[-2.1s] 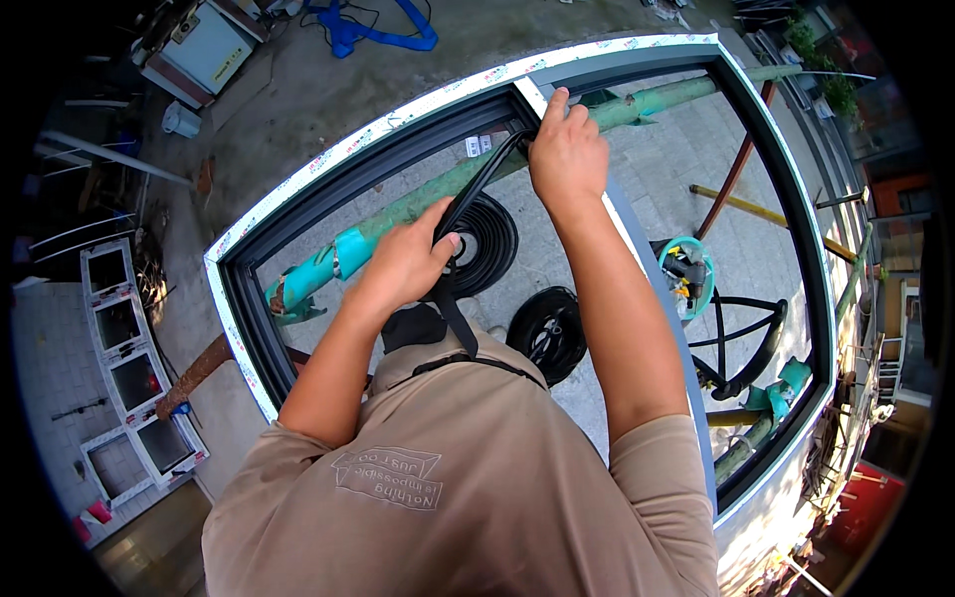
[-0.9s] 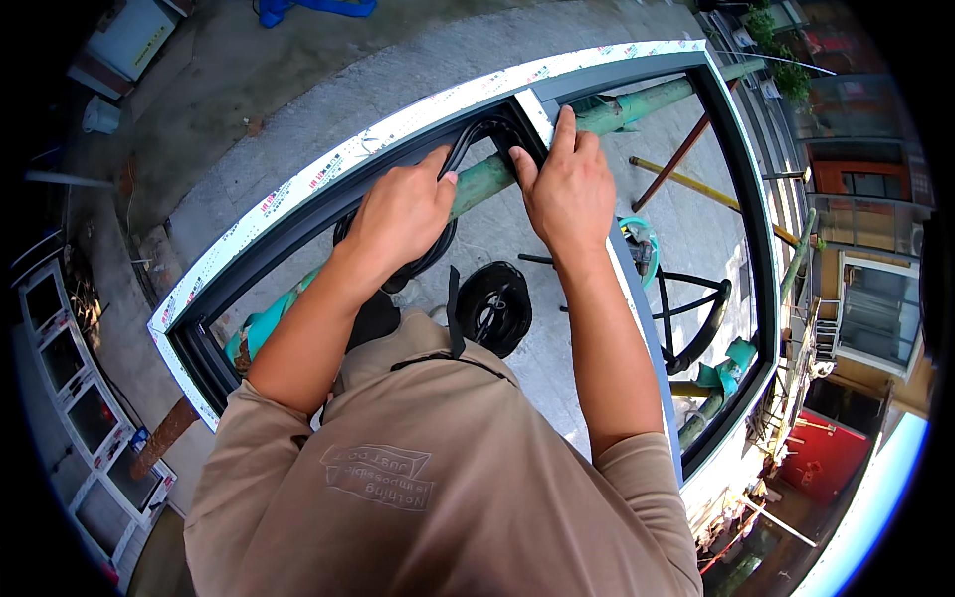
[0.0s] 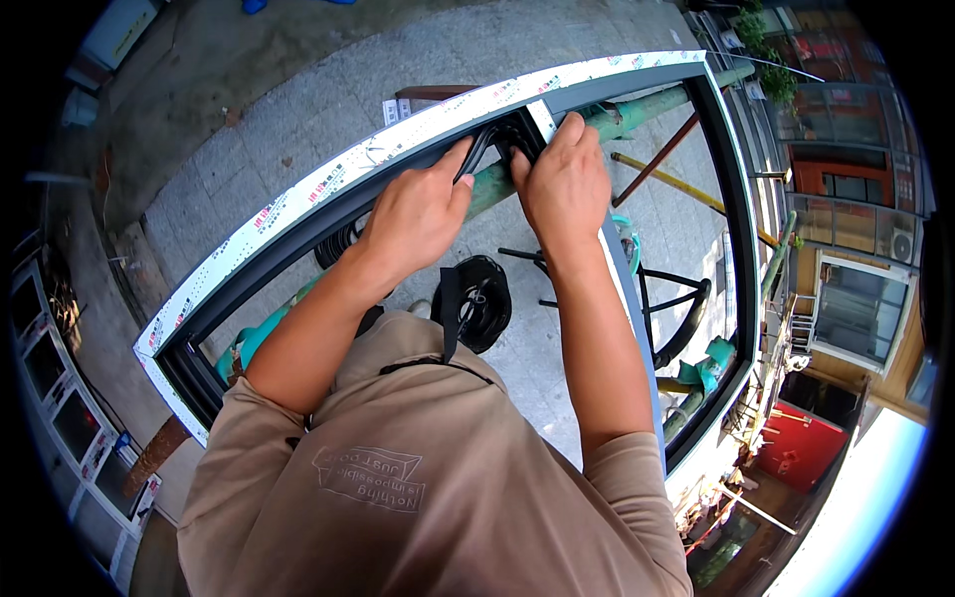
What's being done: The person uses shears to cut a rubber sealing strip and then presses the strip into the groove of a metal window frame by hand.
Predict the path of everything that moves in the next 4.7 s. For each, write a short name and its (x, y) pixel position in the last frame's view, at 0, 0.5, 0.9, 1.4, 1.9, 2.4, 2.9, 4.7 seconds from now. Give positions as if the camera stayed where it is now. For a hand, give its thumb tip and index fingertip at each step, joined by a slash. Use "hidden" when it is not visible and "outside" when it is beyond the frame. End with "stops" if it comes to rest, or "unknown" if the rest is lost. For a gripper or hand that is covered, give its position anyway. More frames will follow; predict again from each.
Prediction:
black rubber sealing strip: (480, 143) (485, 141) (483, 142) (484, 141) (481, 142) (478, 134) (424, 121) (442, 144)
black-handled metal shears: hidden hidden hidden hidden hidden hidden outside (547, 582)
left hand: (467, 179)/(461, 141) (471, 175)/(466, 138) (471, 174)/(467, 139) (469, 174)/(466, 138) (467, 175)/(463, 139) (448, 174)/(451, 135) (424, 145)/(416, 102) (443, 185)/(433, 137)
right hand: (518, 157)/(568, 127) (518, 152)/(566, 134) (512, 142)/(561, 131) (528, 160)/(566, 124) (531, 171)/(572, 118) (523, 185)/(579, 130) (610, 403)/(642, 398) (551, 582)/(549, 592)

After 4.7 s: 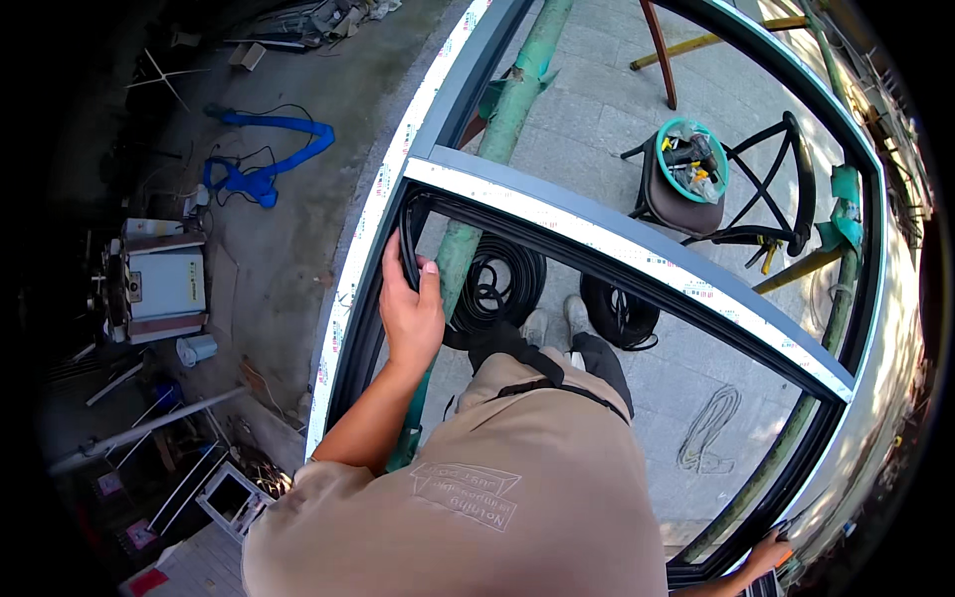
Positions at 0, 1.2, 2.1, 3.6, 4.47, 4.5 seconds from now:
black rubber sealing strip: (407, 239) (396, 226) (398, 211) (435, 261) (475, 279) (476, 280)
black-handled metal shears: (780, 530) (710, 248) (705, 265) (588, 348) (561, 365) (561, 366)
left hand: (432, 266)/(401, 237) (403, 213)/(390, 240) (407, 204)/(409, 234) (441, 284)/(432, 299) (498, 328)/(476, 309) (498, 328)/(475, 307)
right hand: (782, 529)/(783, 540) (695, 269)/(707, 243) (693, 269)/(708, 242) (593, 385)/(608, 348) (564, 396)/(586, 379) (563, 396)/(586, 379)

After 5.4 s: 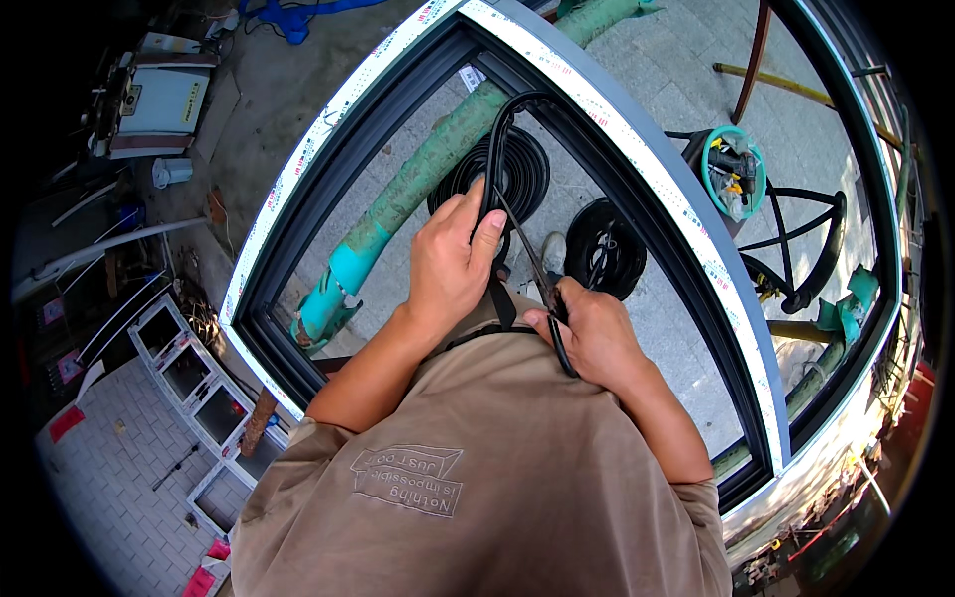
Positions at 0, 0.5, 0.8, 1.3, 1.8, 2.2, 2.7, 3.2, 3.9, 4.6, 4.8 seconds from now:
black rubber sealing strip: (495, 152) (495, 153) (467, 146) (462, 158) (463, 166) (467, 170) (465, 176) (467, 184) (467, 171) stops
black-handled metal shears: (543, 281) (545, 279) (568, 284) (570, 239) (570, 231) (571, 234) (569, 236) (573, 247) (581, 254) (528, 140) (531, 139)
left hand: (501, 215)/(483, 180) (492, 215)/(483, 177) (437, 191)/(447, 155) (432, 190)/(449, 154) (435, 198)/(459, 160) (433, 202)/(460, 168) (434, 207)/(459, 174) (433, 208)/(461, 180) (435, 195)/(458, 178) (452, 209)/(468, 167) (450, 205)/(468, 167)
right hand: (523, 319)/(563, 312) (529, 318)/(566, 311) (557, 323)/(583, 320) (570, 273)/(616, 297) (571, 266)/(613, 285) (572, 274)/(619, 283) (577, 272)/(621, 292) (571, 291)/(626, 298) (578, 314)/(620, 301) (470, 194)/(496, 190) (472, 191)/(497, 185)

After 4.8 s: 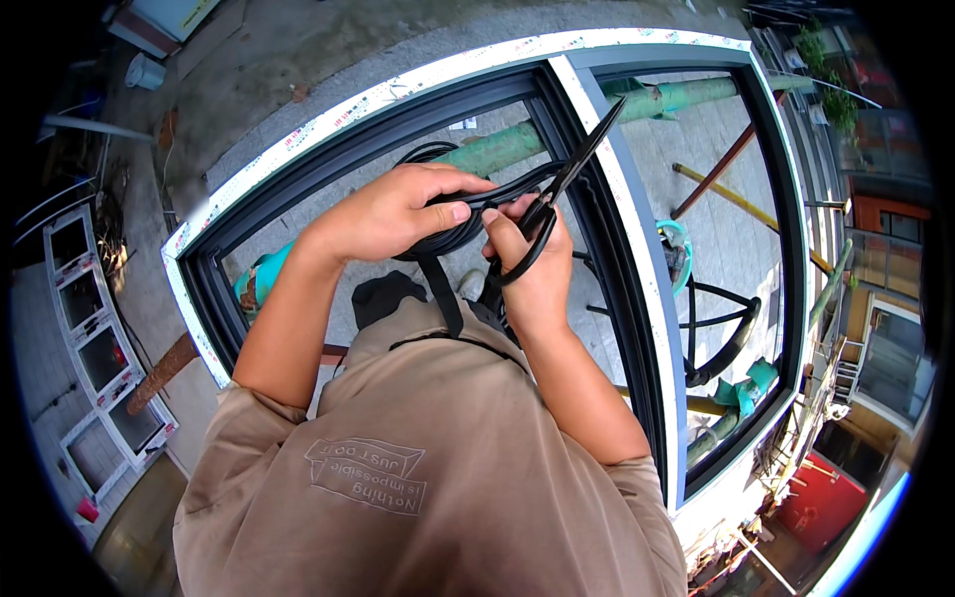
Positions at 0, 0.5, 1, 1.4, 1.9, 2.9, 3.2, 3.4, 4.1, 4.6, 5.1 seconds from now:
black rubber sealing strip: (495, 196) (488, 168) (496, 136) (515, 92) (525, 96) (508, 109) (511, 109) (512, 110) (512, 111) (515, 107) (526, 101)
black-handled metal shears: (555, 188) (515, 208) (617, 223) (659, 116) (579, 90) (577, 82) (592, 77) (616, 70) (582, 48) stops
left hand: (471, 217)/(489, 189) (465, 185)/(485, 162) (472, 143)/(481, 143) (525, 95)/(526, 109) (524, 89)/(529, 104) (511, 125)/(501, 108) (511, 124)/(505, 109) (513, 126)/(506, 110) (511, 129)/(506, 112) (507, 118)/(499, 109) (525, 109)/(517, 101)
right hand: (488, 211)/(508, 214) (439, 270)/(469, 264) (550, 252)/(571, 261) (620, 151)/(654, 151) (556, 137)/(604, 121) (558, 123)/(607, 110) (569, 109)/(615, 106) (607, 105)/(634, 87) (625, 72)/(613, 44) (567, 148)/(620, 106) (567, 169)/(623, 116)

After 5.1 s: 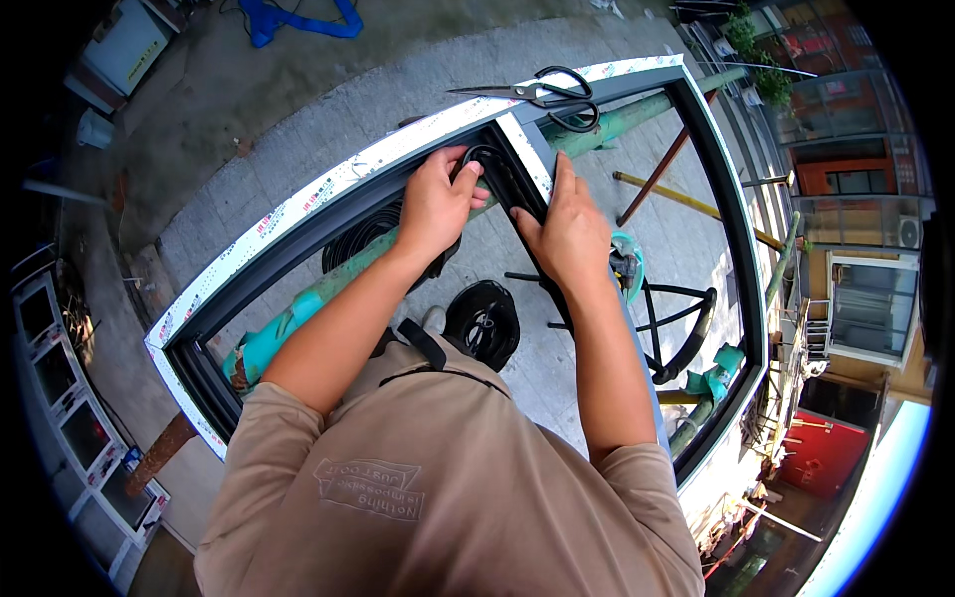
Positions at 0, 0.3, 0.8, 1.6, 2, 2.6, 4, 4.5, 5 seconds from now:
black rubber sealing strip: (475, 154) (477, 154) (476, 152) (478, 151) (479, 151) (475, 152) (478, 152) (462, 169) (460, 152)
left hand: (474, 162)/(465, 152) (479, 163)/(470, 154) (477, 164)/(467, 153) (478, 164)/(467, 153) (477, 164)/(467, 152) (476, 164)/(467, 153) (474, 162)/(465, 154) (455, 209)/(445, 174) (448, 179)/(442, 158)
right hand: (519, 215)/(567, 157) (527, 221)/(570, 162) (536, 234)/(585, 198) (518, 200)/(562, 174) (506, 185)/(550, 162) (548, 262)/(595, 216) (491, 168)/(542, 140) (493, 166)/(537, 143) (489, 163)/(534, 144)

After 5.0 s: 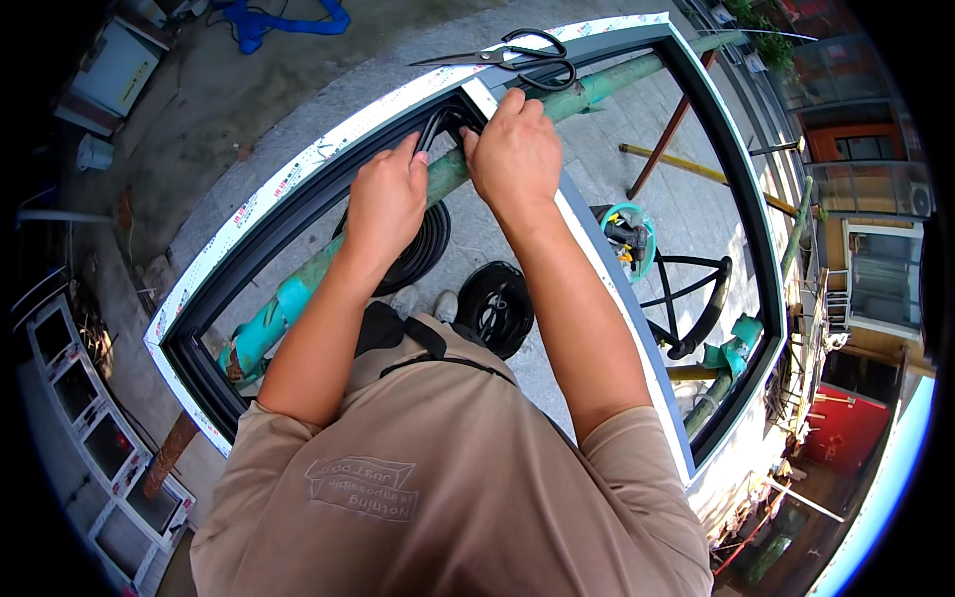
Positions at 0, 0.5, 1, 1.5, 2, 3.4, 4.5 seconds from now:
left hand: (422, 155)/(417, 135) (429, 140)/(423, 128) (429, 138)/(424, 125) (429, 141)/(426, 124) (436, 138)/(434, 122) stops
right hand: (467, 135)/(511, 110) (469, 136)/(514, 109) (470, 134)/(517, 105) (472, 138)/(517, 110) (472, 127)/(517, 107) (476, 127)/(521, 99) (485, 135)/(525, 91)

